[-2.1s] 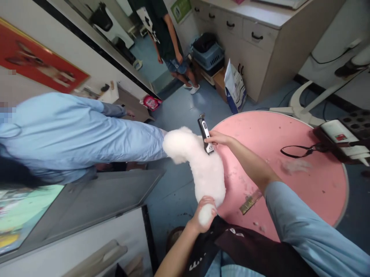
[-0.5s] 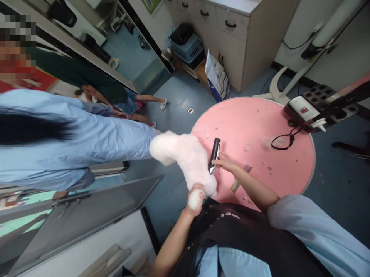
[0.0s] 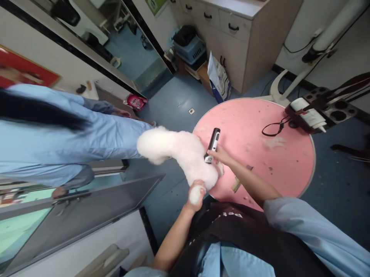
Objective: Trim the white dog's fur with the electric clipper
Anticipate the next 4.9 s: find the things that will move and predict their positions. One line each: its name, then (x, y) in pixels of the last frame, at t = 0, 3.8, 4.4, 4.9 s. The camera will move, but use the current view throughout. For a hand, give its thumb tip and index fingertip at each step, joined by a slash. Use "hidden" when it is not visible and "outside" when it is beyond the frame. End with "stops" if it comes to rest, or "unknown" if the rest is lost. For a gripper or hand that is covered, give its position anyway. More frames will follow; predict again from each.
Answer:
black and white electric clipper: (212, 145) (182, 159) (190, 169) (190, 168)
fluffy white dog: (185, 152) (183, 146) (187, 145) (191, 144)
left hand: (202, 189)/(203, 196) (227, 197)/(227, 196) (230, 196)/(230, 195) (234, 196)/(234, 196)
right hand: (206, 153)/(210, 150) (180, 170)/(188, 162) (186, 177)/(194, 169) (189, 182)/(197, 179)

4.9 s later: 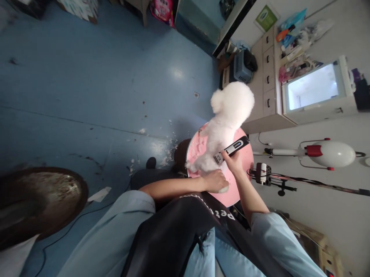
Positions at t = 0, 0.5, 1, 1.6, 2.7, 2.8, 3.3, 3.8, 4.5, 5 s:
black and white electric clipper: (232, 149) (222, 138) (214, 129) (216, 132) (200, 156) (199, 159) (235, 124) (210, 132) (225, 133) (237, 122)

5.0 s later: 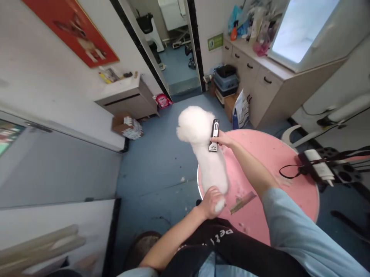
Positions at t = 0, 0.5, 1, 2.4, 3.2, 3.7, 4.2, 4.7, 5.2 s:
black and white electric clipper: (214, 135) (220, 144) (222, 137) (223, 145) (234, 160) (237, 162) (242, 174) (243, 187) (243, 206)
fluffy white dog: (206, 155) (210, 155) (214, 153) (215, 153) (217, 152) (218, 152) (219, 152) (219, 153) (209, 154)
left hand: (224, 206)/(222, 206) (222, 202)/(221, 206) (224, 195)/(225, 202) (217, 191)/(216, 201) (221, 190)/(217, 199) (222, 189)/(217, 199) (223, 188)/(217, 197) (226, 186)/(217, 192) (229, 180)/(224, 187)
right hand: (210, 141)/(214, 137) (216, 150)/(218, 146) (217, 139)/(221, 137) (219, 147)/(220, 145) (229, 162)/(228, 160) (232, 166)/(231, 163) (236, 178)/(236, 173) (235, 188)/(236, 185) (231, 199)/(236, 198)

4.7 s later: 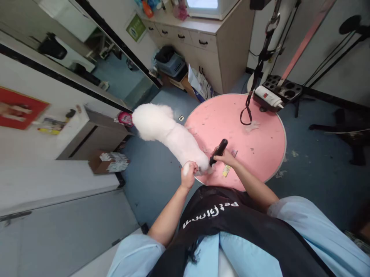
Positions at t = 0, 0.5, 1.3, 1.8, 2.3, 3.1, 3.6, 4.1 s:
black and white electric clipper: (219, 152) (223, 166) (205, 190) (192, 180) (187, 174) (193, 170) (217, 192) (206, 157)
fluffy white dog: (175, 137) (167, 143) (164, 143) (162, 141) (159, 143) (176, 148) (179, 128) (183, 120)
left hand: (193, 161)/(194, 170) (198, 154)/(196, 162) (208, 158)/(203, 165) (209, 159)/(202, 163) (205, 156)/(200, 159) (190, 165)/(190, 160) (197, 156)/(196, 152) (194, 145)/(197, 143)
right hand: (212, 157)/(213, 153) (212, 167)/(216, 164) (196, 183)/(203, 181) (186, 178)/(192, 177) (186, 172)/(188, 169) (191, 173)/(195, 170) (211, 184)/(214, 184) (200, 153)/(203, 155)

